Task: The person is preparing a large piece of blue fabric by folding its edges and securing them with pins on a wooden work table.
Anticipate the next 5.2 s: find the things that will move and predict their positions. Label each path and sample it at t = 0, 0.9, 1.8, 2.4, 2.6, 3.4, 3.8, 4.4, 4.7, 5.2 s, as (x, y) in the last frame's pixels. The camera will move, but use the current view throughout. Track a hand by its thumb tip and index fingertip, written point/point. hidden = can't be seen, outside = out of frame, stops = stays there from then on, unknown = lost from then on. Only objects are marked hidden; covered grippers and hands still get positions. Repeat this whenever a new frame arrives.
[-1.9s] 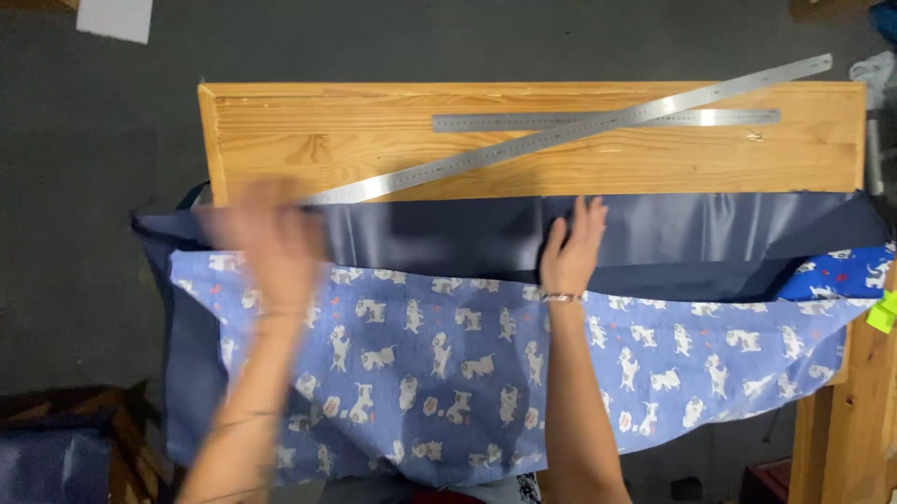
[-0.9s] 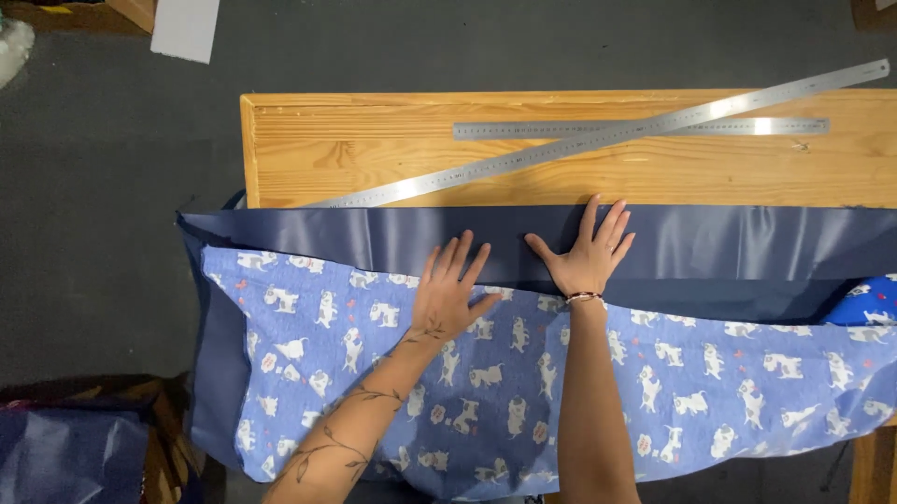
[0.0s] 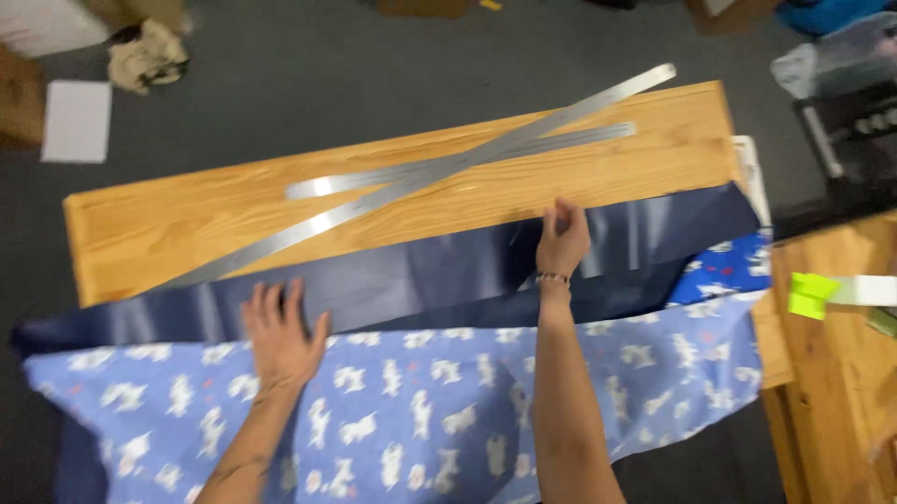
navy and blue dog-print fabric: (421, 364) (421, 364) (415, 365) (426, 372) (426, 375) (410, 372) (405, 354) (401, 358) (408, 360) (430, 385)
small metal pin: hidden (611, 150) (286, 273) (288, 271) (287, 273) (274, 276) hidden hidden hidden hidden
left hand: (324, 314)/(299, 284) (322, 315)/(294, 283) (277, 287)/(276, 283) (270, 278)/(269, 276) (264, 280)/(269, 276) (274, 278)/(282, 271) (259, 276)/(269, 267) (239, 282)/(248, 275) (235, 287)/(247, 280) (283, 282)/(298, 276)
right hand: (550, 206)/(559, 200) (610, 149)/(609, 150) (292, 278)/(291, 274) (298, 282)/(296, 276) (297, 280)/(296, 276) (273, 281)/(297, 254) (421, 242)/(426, 228) (454, 235)/(461, 208) (457, 244)/(468, 231) (514, 267)/(517, 262)

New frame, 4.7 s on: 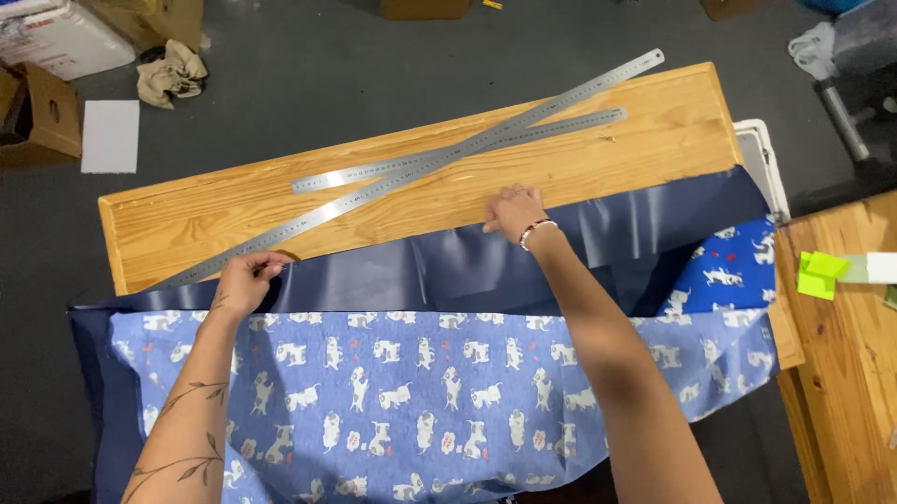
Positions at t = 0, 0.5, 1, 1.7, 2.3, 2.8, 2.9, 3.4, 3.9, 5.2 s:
navy and blue dog-print fabric: (435, 343) (456, 368) (462, 380) (405, 374) (405, 369) (427, 379) (431, 383) (438, 377) stops
small metal pin: hidden (606, 147) (606, 147) (606, 147) (606, 147) (606, 147) (606, 147) (606, 147) (606, 147) (620, 135)
left hand: (279, 267)/(290, 260) (322, 263)/(335, 259) (325, 272)/(334, 255) (145, 327)/(120, 332) (103, 315)/(101, 302) (136, 316)/(126, 290) (155, 307)/(130, 291) (164, 309)/(122, 281) (179, 311)/(120, 271) (192, 318)/(136, 269)
right hand: (482, 231)/(492, 219) (537, 253)/(540, 248) (568, 266)/(570, 261) (375, 281)/(378, 267) (170, 330)/(135, 308) (196, 317)/(169, 298) (247, 313)/(239, 283) (281, 327)/(324, 276) (276, 356)/(317, 278) (625, 130)/(621, 142)

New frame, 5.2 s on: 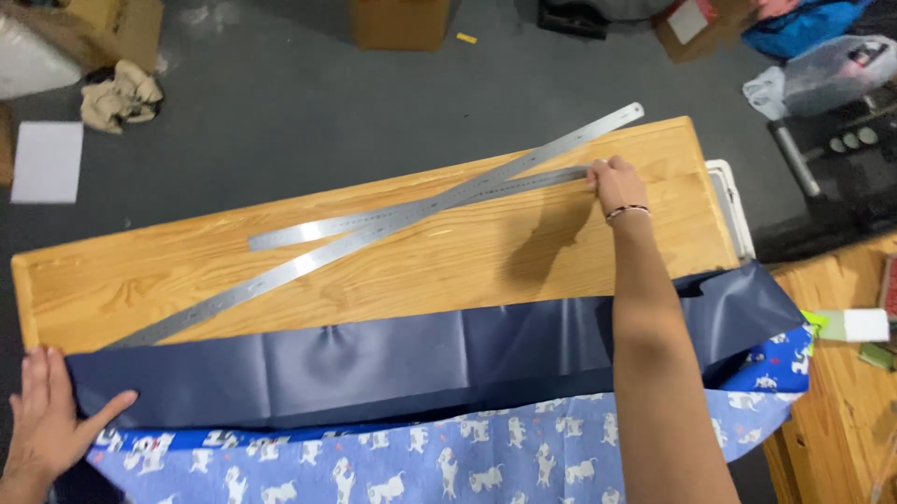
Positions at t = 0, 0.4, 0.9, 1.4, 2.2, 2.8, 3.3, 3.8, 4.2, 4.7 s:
navy and blue dog-print fabric: (421, 427) (421, 427) (421, 427) (406, 412) (402, 422) (395, 435) (396, 438) (397, 430) (410, 430) (415, 430)
small metal pin: (591, 182) (406, 248) (93, 360) (99, 356) (94, 358) (68, 368) (67, 372) (60, 372) (54, 373) (47, 373)
left hand: (127, 403)/(52, 349) (125, 395)/(46, 355) (99, 393)/(31, 357) (106, 359)/(71, 343) (68, 370)/(44, 380) (53, 373)/(75, 369) (77, 367)/(90, 357) (50, 381)/(42, 367) (57, 374)/(53, 364) (6, 408)/outside
right hand: (596, 177)/(593, 189) (449, 233)/(448, 235) (122, 361)/(121, 364) (138, 358)/(133, 353) (128, 359)/(130, 356) (79, 359)/(109, 357) (86, 364)/(114, 346) (85, 389)/(85, 376) (95, 449)/(110, 429) (205, 444)/(209, 416)

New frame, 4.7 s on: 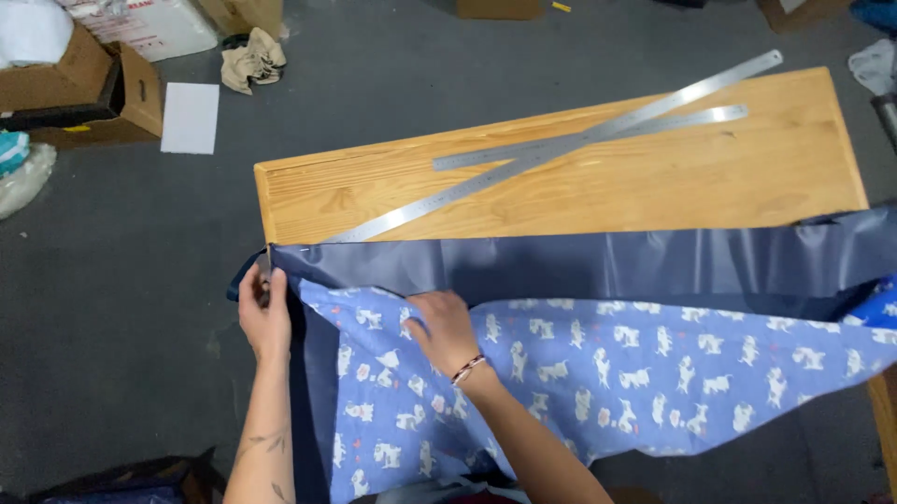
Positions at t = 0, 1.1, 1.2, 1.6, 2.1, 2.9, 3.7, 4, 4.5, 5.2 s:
navy and blue dog-print fabric: (540, 350) (540, 352) (536, 349) (533, 356) (500, 406) (425, 402) (482, 395) (469, 341) (474, 358) (467, 384)
left hand: (279, 270)/(257, 267) (288, 463)/(291, 455) (294, 486)/(289, 474) outside outside (152, 436)/(120, 448) (666, 285)/(674, 274) (780, 380)/(784, 365) (418, 299)/(371, 260) (450, 314)/(443, 305)
right hand: (404, 322)/(405, 301) (395, 278)/(397, 258) (392, 266)/(396, 239) (472, 264)/(475, 232) (474, 279)/(478, 266) (633, 414)/(620, 407) (839, 384)/(852, 340) (620, 169)/(640, 154) (632, 294)/(631, 280) (528, 302)/(519, 262)

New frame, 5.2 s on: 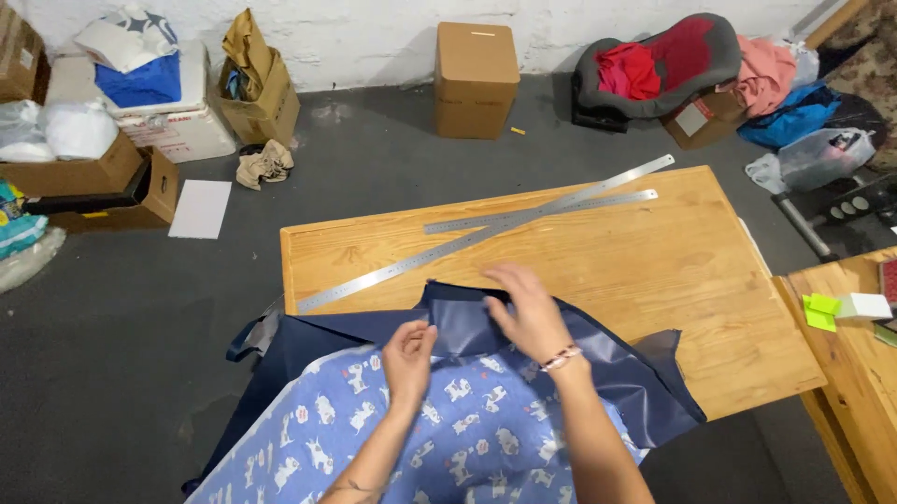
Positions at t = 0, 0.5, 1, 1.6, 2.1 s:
navy and blue dog-print fabric: (448, 399) (443, 424) (462, 426) (456, 442) (493, 471)
left hand: (434, 330)/(428, 324) (526, 361)/(522, 346) (511, 321)/(514, 319) (471, 350)/(469, 343) (328, 433)/(307, 453)
right hand: (491, 300)/(482, 270) (500, 304)/(498, 298) (519, 312)/(516, 308) (553, 333)/(546, 333) (622, 308)/(622, 309)

